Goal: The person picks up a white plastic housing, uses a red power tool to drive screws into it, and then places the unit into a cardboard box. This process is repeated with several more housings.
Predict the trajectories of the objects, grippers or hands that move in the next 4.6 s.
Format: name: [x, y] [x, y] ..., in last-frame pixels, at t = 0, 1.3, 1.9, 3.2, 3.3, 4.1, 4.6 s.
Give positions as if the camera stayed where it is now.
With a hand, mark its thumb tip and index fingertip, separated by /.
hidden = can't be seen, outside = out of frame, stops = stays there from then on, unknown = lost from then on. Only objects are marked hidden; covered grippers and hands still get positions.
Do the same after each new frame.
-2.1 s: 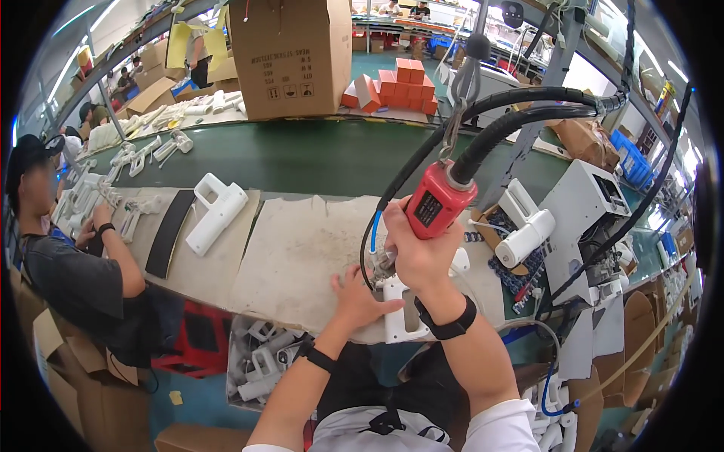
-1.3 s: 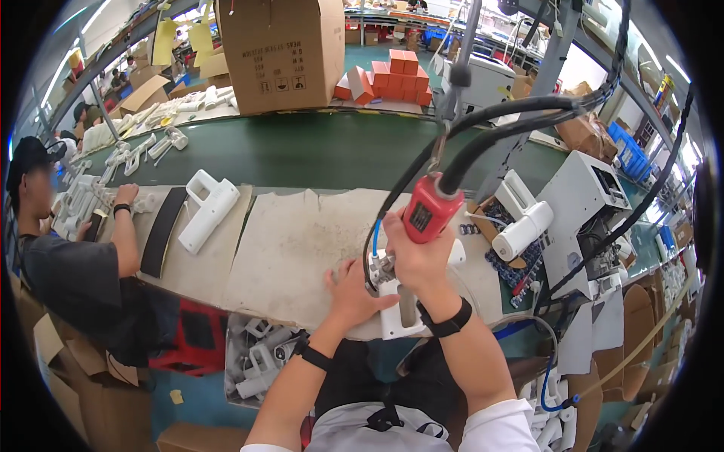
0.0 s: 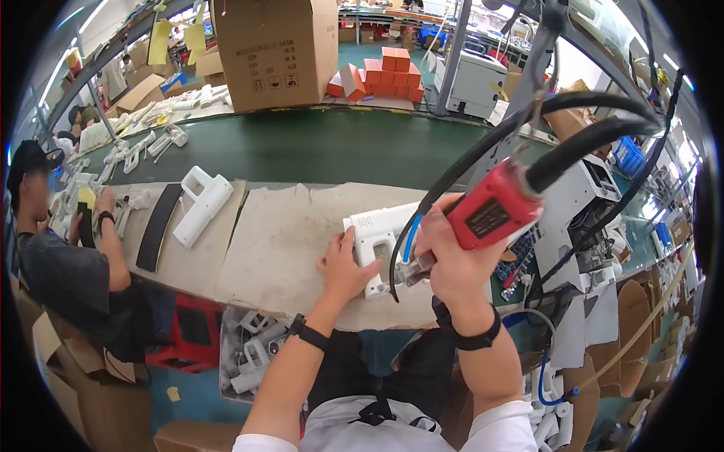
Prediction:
red power screwdriver: [481, 217] [454, 165] [454, 165] [454, 165] [468, 158] [417, 179] [446, 184]
white plastic housing: [382, 235] [326, 298] [462, 409] hidden hidden hidden hidden
white plastic housing: [204, 207] [204, 207] [207, 211] [333, 263] [332, 262] [325, 263] [323, 267]
left hand: [376, 264]/[350, 230] [284, 337]/[258, 270] [210, 251]/[194, 226] [372, 280]/[360, 258] [373, 281]/[360, 259] [374, 286]/[361, 260] [371, 275]/[362, 254]
right hand: [423, 212]/[428, 210] [398, 315]/[398, 288] [513, 427]/[499, 413] [428, 172]/[483, 149] [420, 168]/[464, 146] [387, 174]/[392, 180] [402, 181]/[408, 185]

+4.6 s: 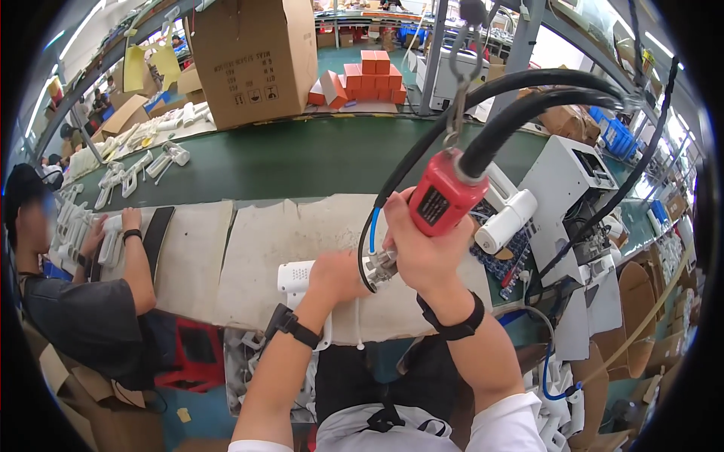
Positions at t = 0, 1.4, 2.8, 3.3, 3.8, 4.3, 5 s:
red power screwdriver: [438, 203] [347, 182] [413, 180] [373, 187] [397, 200] [413, 203] [430, 208]
white plastic housing: [319, 282] [378, 293] [382, 287] [378, 281] [379, 283] [381, 287] [377, 270]
left hand: [369, 285]/[357, 265] [364, 301]/[354, 258] [370, 299]/[343, 271] [376, 300]/[349, 276] [376, 299]/[342, 265] [377, 299]/[341, 260] [376, 290]/[346, 255]
right hand: [391, 197]/[398, 200] [331, 189]/[342, 179] [362, 177]/[370, 180] [333, 184]/[339, 191] [340, 200]/[347, 203] [352, 204]/[360, 203] [381, 207]/[388, 212]

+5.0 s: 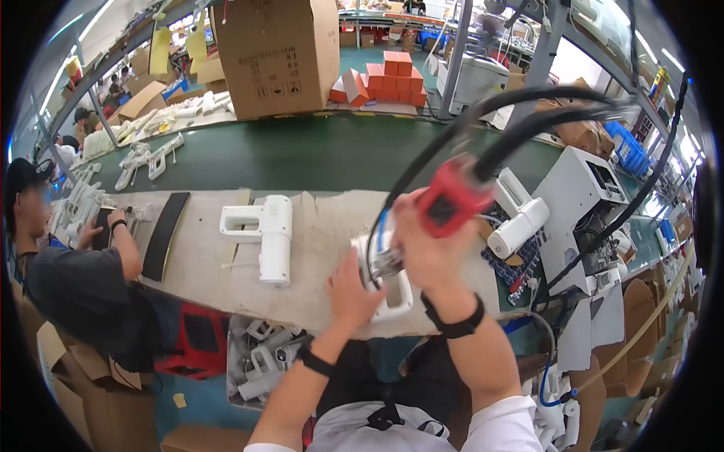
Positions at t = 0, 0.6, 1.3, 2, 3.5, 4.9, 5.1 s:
red power screwdriver: [446, 207] [436, 221] [390, 235] [454, 183] [471, 178] [477, 216] [441, 227]
white plastic housing: [390, 264] [380, 239] [378, 240] [357, 343] hidden hidden hidden
white plastic housing: [269, 234] [269, 234] [269, 234] [269, 234] [355, 283] stops
left hand: [386, 286]/[358, 250] [378, 267]/[351, 233] [369, 261]/[352, 234] [295, 360]/[285, 301] [397, 293]/[386, 273] [398, 294]/[379, 269] [386, 301]/[373, 262]
right hand: [401, 200]/[407, 205] [407, 214]/[412, 218] [353, 233]/[360, 235] [416, 364]/[408, 339] [442, 170]/[447, 161] [435, 208]/[441, 211] [414, 219]/[419, 225]

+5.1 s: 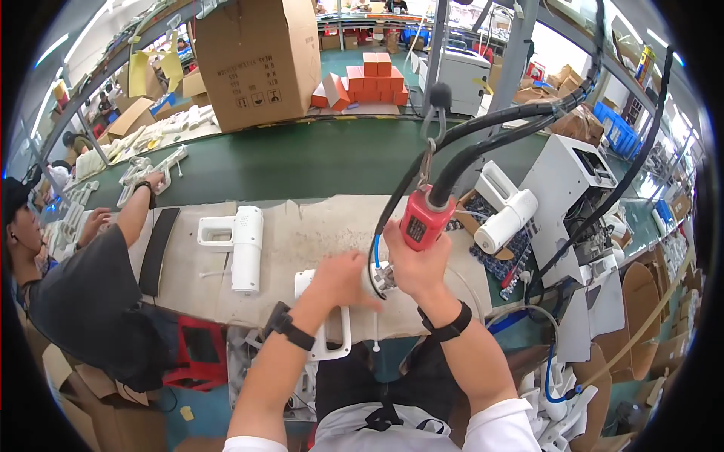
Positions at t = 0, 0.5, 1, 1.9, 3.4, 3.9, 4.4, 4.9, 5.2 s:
red power screwdriver: [421, 227] [423, 185] [370, 196] [423, 210] [364, 209] [422, 193] [421, 201] [479, 199] [472, 193]
white plastic housing: [337, 290] [361, 287] [360, 287] [367, 281] [384, 277] [381, 276] [388, 272] [374, 237] [368, 237]
left hand: [373, 304]/[359, 266] [368, 309]/[345, 276] [368, 308]/[351, 266] [365, 298]/[339, 263] [374, 301]/[346, 261] [373, 294]/[337, 254] [386, 297]/[351, 260] [371, 265]/[339, 232] [367, 264]/[336, 231]
right hand: [388, 222]/[393, 228] [373, 181]/[378, 185] [336, 191]/[342, 201] [374, 206]/[378, 215] [322, 210]/[330, 216] [358, 194]/[366, 192] [382, 203]/[387, 201] [444, 200]/[442, 194] [441, 195]/[435, 191]

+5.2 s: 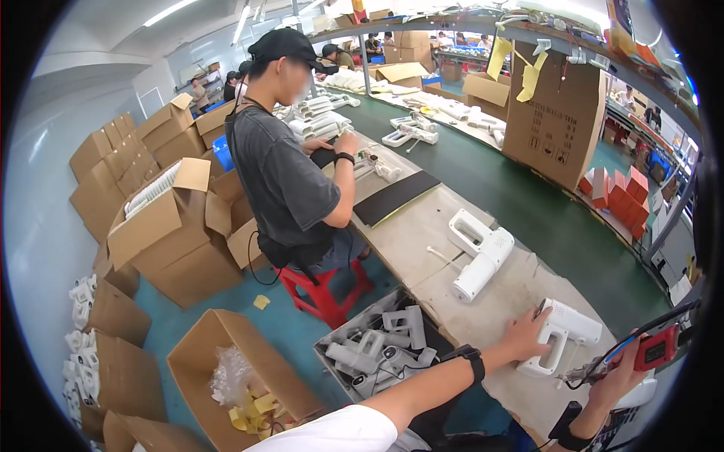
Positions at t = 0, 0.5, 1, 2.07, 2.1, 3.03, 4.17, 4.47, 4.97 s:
red power screwdriver: [647, 353] [645, 355] [652, 355] [638, 331] [635, 330] [646, 351] stops
white plastic housing: [563, 330] [562, 331] [561, 327] [555, 329] [555, 329] [518, 333] hidden hidden hidden
white plastic housing: [481, 257] [481, 257] [481, 257] [481, 257] [481, 257] [481, 257] [526, 345] [524, 320] [509, 322]
left hand: [545, 348]/[548, 306] [544, 350]/[547, 308] [540, 348]/[542, 307] [539, 349]/[543, 309] [539, 349]/[543, 309] [484, 347]/[495, 301] [491, 364]/[530, 345] [480, 350]/[514, 354] [522, 353]/[530, 340]
right hand: [640, 338]/[637, 333] [636, 342]/[636, 335] [634, 342]/[640, 339] [619, 316]/[624, 315] [615, 315]/[618, 315] [597, 401]/[626, 390] unknown

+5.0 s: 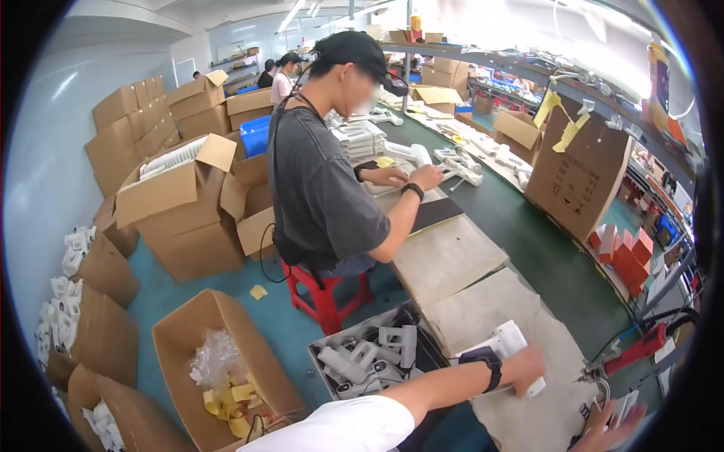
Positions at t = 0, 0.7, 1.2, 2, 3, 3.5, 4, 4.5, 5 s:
red power screwdriver: [636, 350] [639, 373] [631, 358] [620, 370] [625, 351] [645, 372] [620, 377] [631, 346] [625, 354]
white plastic housing: [509, 356] [510, 360] [514, 361] [515, 362] [536, 390] [539, 394] [541, 395] [538, 406] [542, 402]
left hand: [515, 387]/[524, 377] [523, 396]/[530, 380] [520, 401]/[534, 378] [518, 403]/[533, 380] [518, 413]/[532, 379] [521, 411]/[533, 378] [524, 402]/[532, 365] [513, 411]/[525, 373] [521, 406]/[529, 370]

